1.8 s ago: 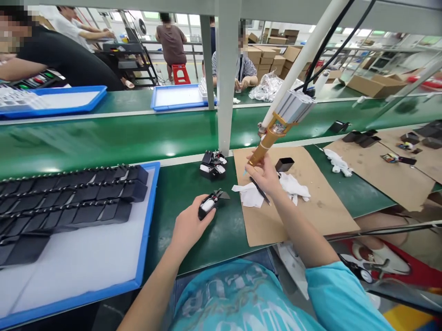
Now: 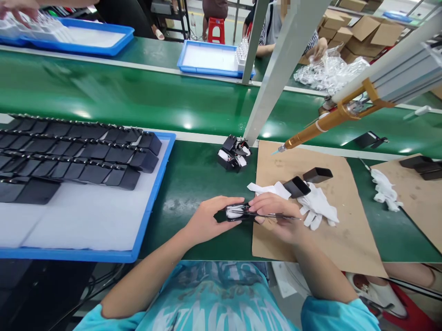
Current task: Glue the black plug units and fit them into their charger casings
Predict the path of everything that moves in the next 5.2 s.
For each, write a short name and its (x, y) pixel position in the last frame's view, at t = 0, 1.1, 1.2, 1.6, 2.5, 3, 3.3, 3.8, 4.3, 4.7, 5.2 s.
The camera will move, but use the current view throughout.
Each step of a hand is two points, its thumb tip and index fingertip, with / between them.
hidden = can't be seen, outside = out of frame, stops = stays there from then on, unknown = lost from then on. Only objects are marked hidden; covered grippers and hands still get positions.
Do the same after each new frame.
black tweezers: (271, 216) (271, 220) (272, 216) (278, 210) (260, 194) (249, 191) stops
black charger with plug unit: (234, 212) (234, 214) (234, 214) (235, 215) (216, 214) (212, 219) (207, 221) (212, 230) (208, 224) (211, 228) (209, 228)
left hand: (238, 221)/(244, 202) (239, 223)/(243, 205) (239, 222)/(243, 205) (239, 222)/(243, 205) (221, 219)/(221, 198) (221, 218)/(223, 203) (222, 220)/(221, 197) (227, 225)/(221, 207) (221, 216)/(220, 196) (221, 224)/(222, 197) (223, 225)/(221, 198)
right hand: (256, 218)/(257, 217) (258, 224)/(258, 223) (262, 220)/(262, 218) (264, 213)/(263, 211) (266, 190)/(253, 185) (227, 210)/(222, 208) (230, 216)/(220, 220) (230, 210)/(230, 211) (221, 209)/(218, 203) (226, 221)/(215, 213) (218, 217)/(213, 218)

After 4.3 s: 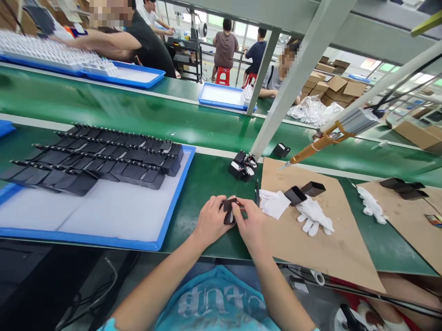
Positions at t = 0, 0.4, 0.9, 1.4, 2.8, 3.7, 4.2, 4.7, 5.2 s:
gold glue dispenser gun: (318, 145) (318, 145) (318, 145) (318, 145) (318, 145) (318, 145) (320, 140) (316, 163) (314, 178)
black charger with plug unit: (229, 211) (231, 216) (229, 216) (223, 213) (91, 184) (97, 182) stops
black charger with plug unit: (280, 151) (280, 151) (280, 151) (280, 151) (202, 200) (232, 215) (235, 214) (234, 213) (228, 214)
left hand: (234, 214)/(234, 195) (234, 221)/(237, 194) (236, 220)/(237, 194) (232, 219)/(226, 197) (100, 185)/(86, 191) (227, 230)/(226, 194) (229, 228)/(236, 210) (222, 227)/(224, 201) (224, 222)/(219, 210)
right hand: (237, 204)/(233, 200) (241, 214)/(232, 207) (233, 211)/(229, 212) (225, 207)/(223, 205) (212, 203)/(207, 197) (322, 164)/(342, 148) (299, 158)/(312, 141) (290, 167)/(282, 155) (284, 189)/(270, 168)

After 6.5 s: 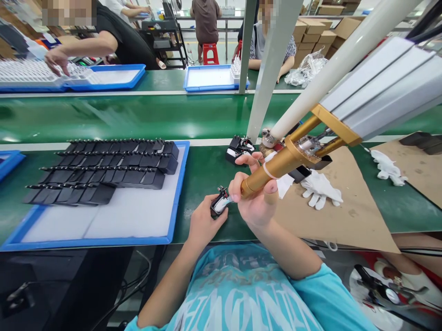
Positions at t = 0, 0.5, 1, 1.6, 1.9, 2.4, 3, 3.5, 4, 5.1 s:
gold glue dispenser gun: (278, 166) (275, 169) (286, 163) (292, 164) (293, 165) (296, 167) (296, 163) (302, 156) (291, 160) (303, 163)
black charger with plug unit: (220, 204) (222, 209) (215, 199) (221, 198) (217, 202) (222, 203) (217, 202) (163, 201) (104, 192) (113, 196)
left hand: (225, 210)/(220, 198) (230, 210)/(222, 199) (224, 204)/(221, 188) (220, 203)/(223, 185) (221, 201)/(219, 193) (221, 200)/(224, 196) (214, 194)/(213, 191) (164, 193)/(162, 187) (115, 189)/(102, 176) (232, 169)/(232, 158)
right hand: (272, 179)/(254, 163) (273, 183)/(251, 168) (300, 174)/(270, 156) (303, 171)/(280, 162) (301, 170)/(282, 160) (302, 170)/(282, 160) (303, 172)/(287, 160) (294, 171)/(291, 155) (292, 169)/(287, 155) (307, 177)/(296, 162)

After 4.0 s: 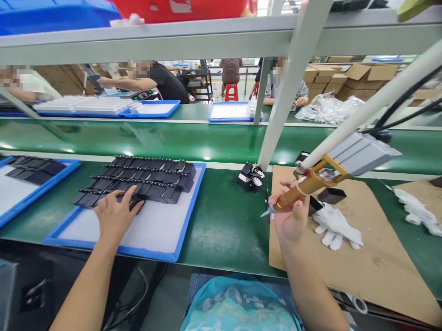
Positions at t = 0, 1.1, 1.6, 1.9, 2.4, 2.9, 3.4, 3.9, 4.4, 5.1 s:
gold glue dispenser gun: (299, 191) (315, 196) (317, 201) (315, 201) (313, 203) (292, 203) (293, 203) (283, 200) (288, 195) (293, 158)
black charger with plug unit: (244, 180) (243, 186) (229, 231) (237, 232) (236, 235) (234, 237) (234, 236) (238, 233) (230, 222) (222, 219)
left hand: (141, 200)/(134, 187) (242, 194)/(243, 183) (231, 239)/(227, 220) (238, 241)/(246, 216) (242, 244)/(243, 223) (238, 240)/(234, 228) (240, 241)/(234, 228) (245, 236)/(240, 223) (234, 224)/(230, 214) (225, 224)/(224, 212)
right hand: (298, 201)/(293, 187) (312, 211)/(302, 194) (315, 215)/(304, 198) (313, 215)/(302, 198) (309, 215)/(300, 200) (283, 214)/(271, 193) (283, 213)/(272, 201) (279, 214)/(266, 196) (288, 212)/(279, 192) (257, 167)/(259, 156)

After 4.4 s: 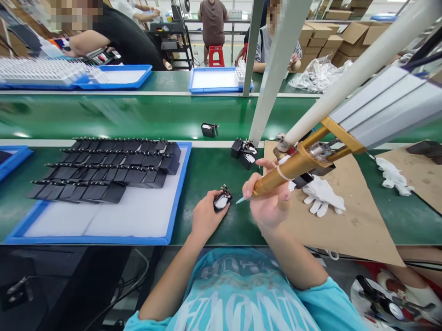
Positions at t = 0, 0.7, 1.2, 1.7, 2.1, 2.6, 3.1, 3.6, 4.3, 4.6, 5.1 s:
gold glue dispenser gun: (287, 170) (315, 119) stops
black tweezers: (260, 184) (260, 184) (258, 187) (257, 189) (255, 191) (252, 207) (252, 207) (255, 202) (250, 204) (253, 202) (247, 209)
black charger with plug unit: (209, 131) (209, 131) (187, 131) (237, 170) stops
left hand: (226, 203)/(221, 194) (216, 204)/(215, 192) (216, 205)/(215, 196) (219, 206)/(214, 193) (218, 207)/(216, 197) (218, 205)/(220, 198) (220, 207)/(221, 201) (224, 208)/(221, 200) (226, 211)/(222, 203) (227, 212)/(222, 202) (231, 215)/(225, 201)
right hand: (286, 189)/(275, 168) (248, 142)/(251, 128) (188, 136)/(189, 130) (245, 177)/(239, 176) (264, 191)/(257, 191) (251, 211)/(253, 206) (250, 211)/(251, 206) (252, 205)/(253, 201) (249, 207)/(249, 204) (251, 206)/(250, 202) (243, 213)/(240, 210)

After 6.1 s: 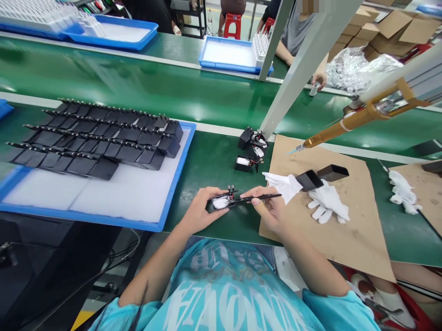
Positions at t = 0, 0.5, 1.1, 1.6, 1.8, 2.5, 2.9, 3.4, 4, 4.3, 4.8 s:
gold glue dispenser gun: (343, 126) (343, 126) (343, 126) (343, 126) (343, 126) (343, 126) (343, 126) (343, 126) (350, 133) (353, 171) (350, 189)
black tweezers: (256, 198) (277, 186) (287, 184) (286, 183) (287, 183) (282, 193) (285, 194) (294, 197) (294, 197) (294, 197) hidden
black charger with plug unit: (220, 201) (222, 190) (228, 193) (227, 196) (227, 197) (214, 207) (136, 181) (126, 178) (111, 175) stops
black charger with plug unit: (244, 165) (244, 165) (244, 165) (244, 165) (244, 165) (244, 165) (244, 165) (244, 165) (234, 172) (213, 207) (221, 211)
left hand: (225, 209)/(222, 194) (229, 195)/(233, 184) (223, 198)/(237, 181) (230, 199)/(229, 189) (229, 199)/(230, 188) (205, 187)/(217, 177) (151, 180)/(130, 158) (134, 163)/(119, 142) (236, 182)/(240, 172) (218, 215)/(220, 198) (225, 221)/(232, 198)
right hand: (256, 198)/(257, 195) (271, 182)/(270, 173) (270, 183)/(269, 174) (269, 183)/(269, 174) (269, 182)/(269, 173) (268, 185)/(259, 180) (282, 195)/(274, 191) (330, 160)/(354, 143) (320, 143)/(342, 122) (305, 168)/(316, 148) (291, 183)/(295, 154)

